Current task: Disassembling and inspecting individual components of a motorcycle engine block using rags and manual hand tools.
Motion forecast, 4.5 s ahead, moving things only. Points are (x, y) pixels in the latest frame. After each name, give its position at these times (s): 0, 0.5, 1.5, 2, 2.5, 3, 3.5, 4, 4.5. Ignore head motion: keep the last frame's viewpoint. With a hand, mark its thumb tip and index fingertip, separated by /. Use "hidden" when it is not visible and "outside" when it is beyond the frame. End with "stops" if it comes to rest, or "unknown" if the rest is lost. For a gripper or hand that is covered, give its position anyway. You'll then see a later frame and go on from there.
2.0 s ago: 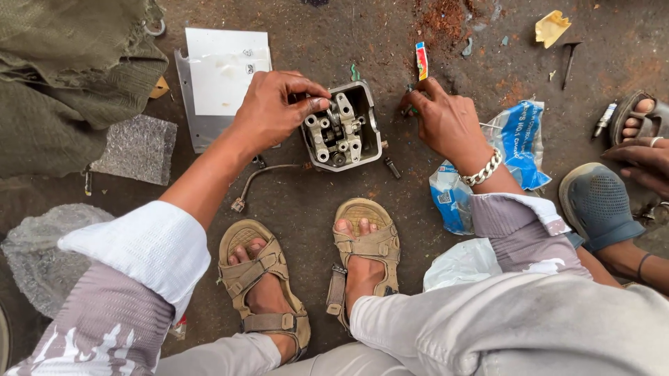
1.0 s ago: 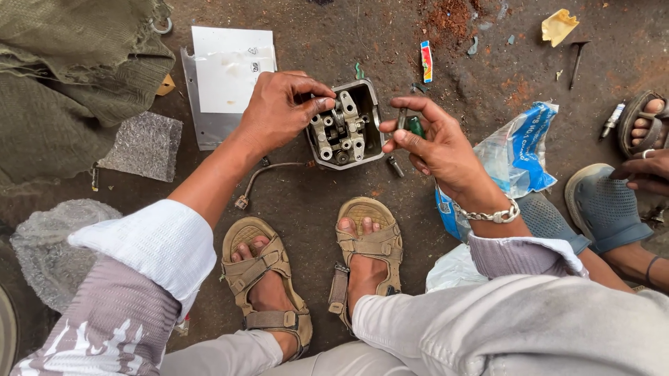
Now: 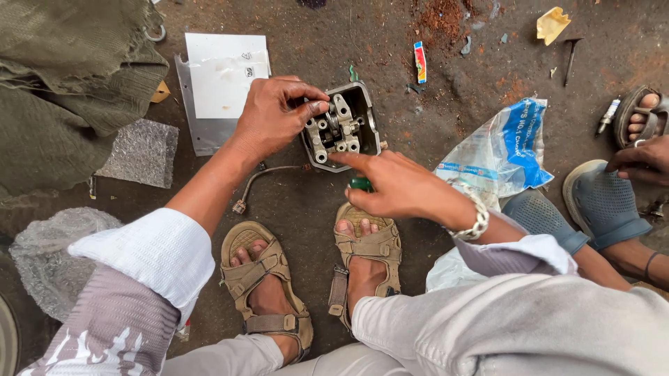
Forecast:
green-handled screwdriver: (362, 186) (370, 137) (401, 121) (402, 122) (398, 123) (418, 124) (397, 111) (393, 103) (388, 99)
short steel rocker shaft pin: hidden hidden (365, 108) (362, 110) (358, 114) (399, 111) (357, 111) stops
right hand: (357, 194)/(334, 152) (356, 153)/(340, 114) (378, 105)/(379, 94) (378, 107)/(380, 100) (370, 111)/(371, 104) (407, 88)/(402, 75) (368, 117)/(362, 104) (361, 116)/(361, 105) (358, 115)/(359, 103)

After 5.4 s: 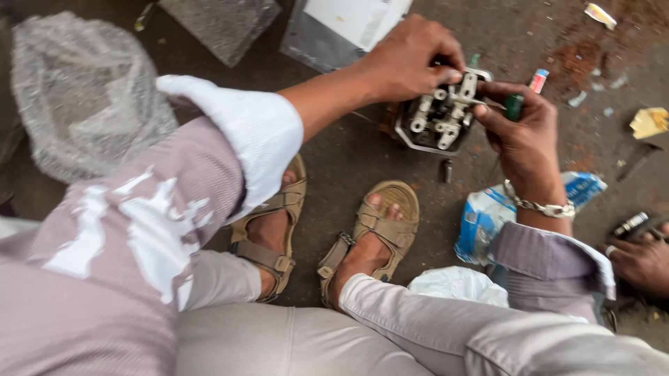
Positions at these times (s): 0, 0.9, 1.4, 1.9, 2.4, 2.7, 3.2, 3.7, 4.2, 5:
metal engine cylinder head: (441, 110) (441, 110) (441, 110) (441, 110) (441, 110) (441, 110) (441, 110) (445, 104) (452, 107) (487, 36)
green-handled screwdriver: (512, 110) (504, 110) (499, 118) (496, 114) (520, 125) (482, 128) (478, 128) (473, 135) (543, 123) (511, 140)
left hand: (456, 76)/(458, 71) (454, 77)/(454, 67) (452, 75)/(453, 70) (421, 151)/(456, 61) (413, 152)/(450, 60) (411, 155)/(446, 63) (406, 159)/(445, 70) (465, 34)/(440, 29) (506, 17)/(452, 40) (511, 19)/outside
right hand: (480, 105)/(485, 93) (476, 103)/(474, 97) (470, 111)/(466, 103) (476, 116)/(471, 101) (486, 117)/(486, 107) (464, 118)/(466, 104) (455, 125)/(456, 117) (440, 122)/(484, 83) (509, 119)/(504, 95) (501, 129)/(521, 109)

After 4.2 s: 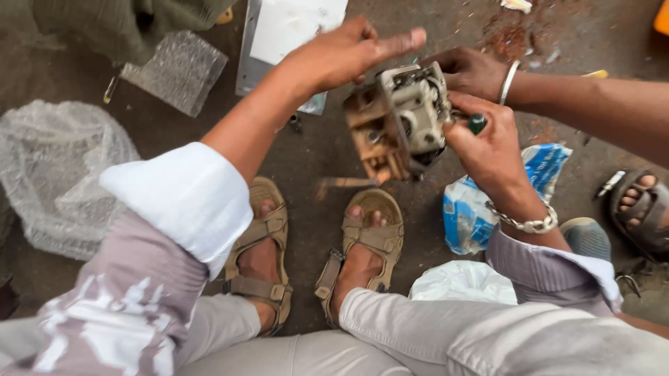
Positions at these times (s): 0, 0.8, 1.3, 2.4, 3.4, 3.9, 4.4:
metal engine cylinder head: (399, 123) (415, 61) (455, 67) (460, 97) (428, 130) (404, 160) (396, 174)
green-handled screwdriver: (477, 124) (460, 143) (475, 95) stops
left hand: (414, 44)/(385, 66) (396, 57)/(363, 9) (426, 86)/(387, 11) (415, 22)/(447, 53) (457, 29)/(454, 97) (435, 74)/(429, 135) (454, 92)/(447, 149)
right hand: (447, 127)/(438, 105) (445, 136)/(459, 114) (485, 148)/(506, 128) (486, 156)/(469, 47) (395, 204)/(460, 115) (438, 194)/(448, 136) (500, 191)/(451, 162)

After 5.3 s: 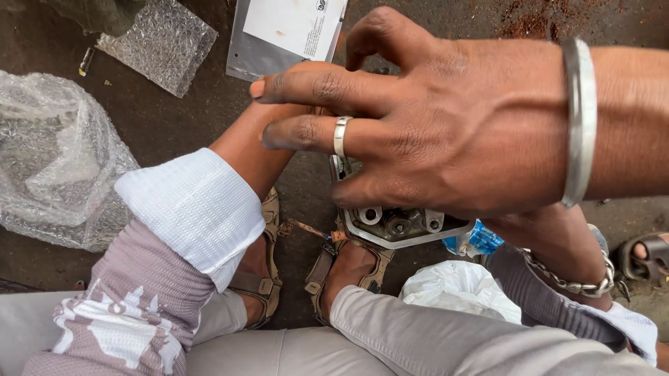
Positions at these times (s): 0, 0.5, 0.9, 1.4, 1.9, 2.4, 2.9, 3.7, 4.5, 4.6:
metal engine cylinder head: (400, 214) (395, 195) (387, 171) (381, 175) (378, 176) (369, 174) (367, 178) (396, 143) (430, 144) (430, 142)
left hand: (443, 93)/(447, 120) (442, 96)/(446, 123) (445, 93)/(450, 128) (446, 88)/(470, 127) (446, 92)/(475, 123) (435, 99)/(452, 117) (407, 125)/(420, 146) (438, 53)/(423, 115) (441, 64)/(447, 106) (446, 63)/(453, 108)
right hand: (402, 193)/(364, 186) (440, 180)/(370, 180) (476, 167)/(443, 157) (414, 180)/(417, 152) (408, 192)/(411, 161) (411, 190)/(405, 154) (447, 215)/(423, 171) (473, 132)/(444, 91) (519, 258)/(470, 187) (524, 250)/(463, 187)

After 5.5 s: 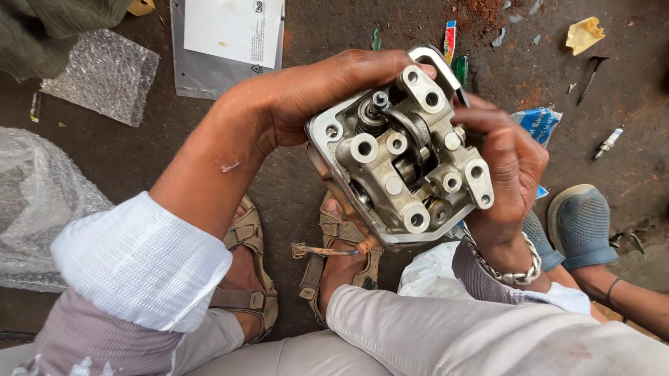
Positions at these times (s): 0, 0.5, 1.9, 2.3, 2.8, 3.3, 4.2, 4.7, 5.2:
metal engine cylinder head: (402, 155) (388, 92) (345, 123) (340, 129) (352, 122) (372, 121) (377, 119) (380, 120) (374, 123)
left hand: (408, 62)/(438, 88) (363, 20)/(380, 40) (361, 105)/(351, 55) (375, 124)/(386, 82) (401, 81)/(380, 79) (395, 167)/(397, 52) (385, 162)/(381, 73) (379, 163)/(382, 71) (369, 158)/(375, 79)
right hand: (504, 139)/(461, 119) (367, 224)/(379, 187) (469, 125)/(457, 93) (445, 125)/(439, 109) (444, 121)/(437, 110) (422, 125)/(419, 109) (387, 130)/(391, 125) (386, 188)/(399, 144) (398, 189)/(404, 171)

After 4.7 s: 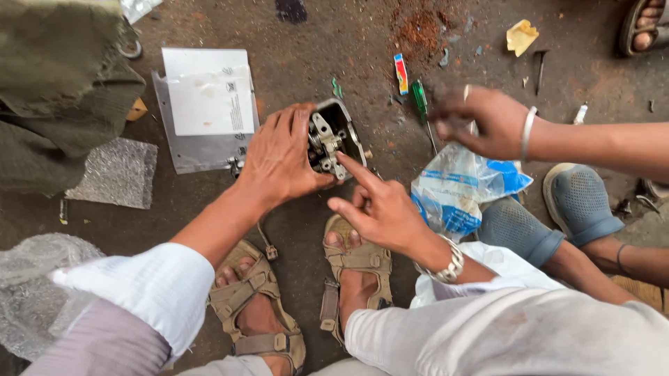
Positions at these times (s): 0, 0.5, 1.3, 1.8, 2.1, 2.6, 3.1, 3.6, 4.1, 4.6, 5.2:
metal engine cylinder head: (326, 143) (321, 146) (322, 159) stops
left hand: (330, 181)/(307, 103) (319, 179)/(303, 111) (346, 204)/(319, 109) (328, 201)/(335, 125) (350, 165)/(330, 112) (303, 98)/(295, 109) (304, 121)/(293, 109) (310, 133)/(305, 119) (310, 136)/(314, 128) (300, 140)/(322, 129) (291, 131)/(314, 126)
right hand: (337, 202)/(340, 161) (350, 200)/(352, 182) (334, 165)/(340, 166) (338, 170)/(341, 162) (332, 167)/(338, 173) (330, 167)/(332, 170) (335, 176)/(337, 175) (336, 167)/(339, 170) stops

